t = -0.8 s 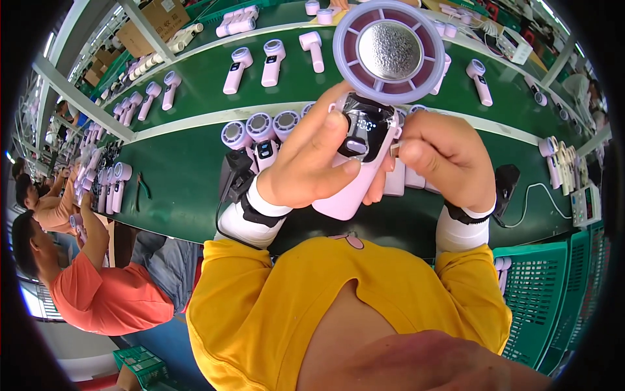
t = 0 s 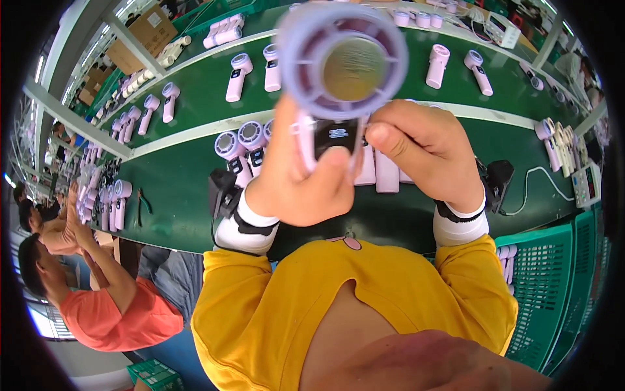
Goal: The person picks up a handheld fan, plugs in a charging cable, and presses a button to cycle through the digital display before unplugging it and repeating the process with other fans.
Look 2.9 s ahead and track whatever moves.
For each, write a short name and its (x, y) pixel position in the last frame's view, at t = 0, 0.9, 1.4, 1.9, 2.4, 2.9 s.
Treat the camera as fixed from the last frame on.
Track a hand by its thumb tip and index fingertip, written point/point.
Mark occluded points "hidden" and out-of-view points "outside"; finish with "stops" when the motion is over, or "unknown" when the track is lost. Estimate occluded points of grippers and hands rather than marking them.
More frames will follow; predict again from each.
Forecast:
lilac handheld fan: (332, 117) (343, 58) (376, 60) (425, 46) stops
white charging cable: hidden (503, 139) (526, 141) (427, 180) (346, 187) (342, 182)
lilac handheld fan: (478, 72) (478, 72) (478, 72) (488, 76) (496, 80) (484, 78)
left hand: (342, 156)/(340, 113) (349, 55)/(353, 53) (394, 53)/(384, 49) (295, 118)/(301, 95) (241, 141)/(243, 126) (240, 142)/(242, 127)
right hand: (380, 128)/(382, 135) (601, 162)/(588, 143) (605, 162)/(594, 140) (486, 24)/(475, 18) (489, 88)/(501, 87) (458, 73)/(471, 78)

